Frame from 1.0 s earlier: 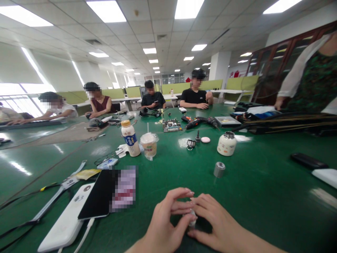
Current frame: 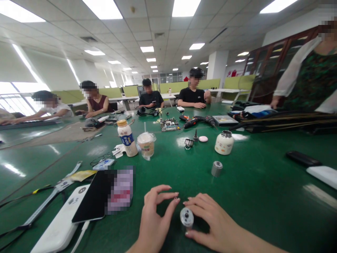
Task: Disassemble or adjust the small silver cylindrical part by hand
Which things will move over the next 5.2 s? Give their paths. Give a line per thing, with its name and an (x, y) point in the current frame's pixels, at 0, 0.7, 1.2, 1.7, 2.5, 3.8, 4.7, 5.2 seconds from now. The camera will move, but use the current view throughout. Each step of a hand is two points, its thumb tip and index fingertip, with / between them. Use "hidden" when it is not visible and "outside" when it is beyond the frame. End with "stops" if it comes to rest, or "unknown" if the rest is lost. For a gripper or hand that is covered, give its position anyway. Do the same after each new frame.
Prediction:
tiny metal nut: (176, 197) (187, 214) (187, 216) (188, 213) (179, 203) (187, 215) (177, 197) (187, 214)
left hand: (175, 200)/(171, 191) (183, 214)/(181, 206) (184, 221)/(190, 205) (185, 214)/(184, 205) (177, 205)/(171, 197) (185, 215)/(176, 189) (174, 198)/(169, 186) (182, 215)/(177, 197)

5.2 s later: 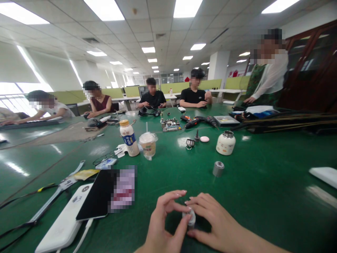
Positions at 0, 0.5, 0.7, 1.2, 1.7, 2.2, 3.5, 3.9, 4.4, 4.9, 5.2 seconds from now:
tiny metal nut: (189, 213) (189, 215) (190, 213) (180, 201) (181, 200) (189, 211) (179, 199) (182, 195) (186, 203) (191, 212) (189, 206)
left hand: (184, 214)/(179, 196) (185, 216)/(182, 194) (186, 214)/(181, 192) (178, 202)/(173, 181) (179, 200)/(170, 187) (186, 212)/(178, 195) (178, 202)/(175, 180) (180, 197)/(172, 183) unknown

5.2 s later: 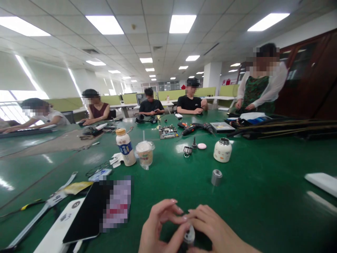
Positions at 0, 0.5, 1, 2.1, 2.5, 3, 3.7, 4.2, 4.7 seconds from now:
tiny metal nut: (188, 221) (176, 211) (188, 228) (172, 209) (186, 224) (187, 229) (174, 208) (186, 220) (187, 230)
left hand: (183, 221)/(173, 200) (176, 211)/(171, 190) (186, 230)/(180, 208) (174, 212)/(169, 188) (184, 223)/(175, 200) (184, 239)/(183, 204) (173, 208)/(169, 187) (183, 221)/(175, 199) (184, 239)/(186, 207)

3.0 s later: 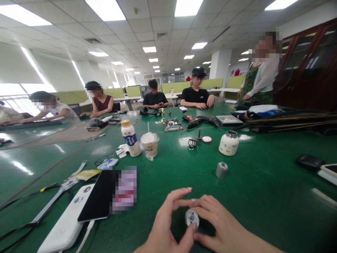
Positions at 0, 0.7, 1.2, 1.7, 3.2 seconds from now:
tiny metal nut: (192, 216) (178, 197) (191, 208) (192, 217) (192, 217)
left hand: (189, 225)/(189, 193) (177, 197)/(173, 177) (188, 209)/(181, 188) (188, 225)/(192, 196) (189, 220)/(191, 193)

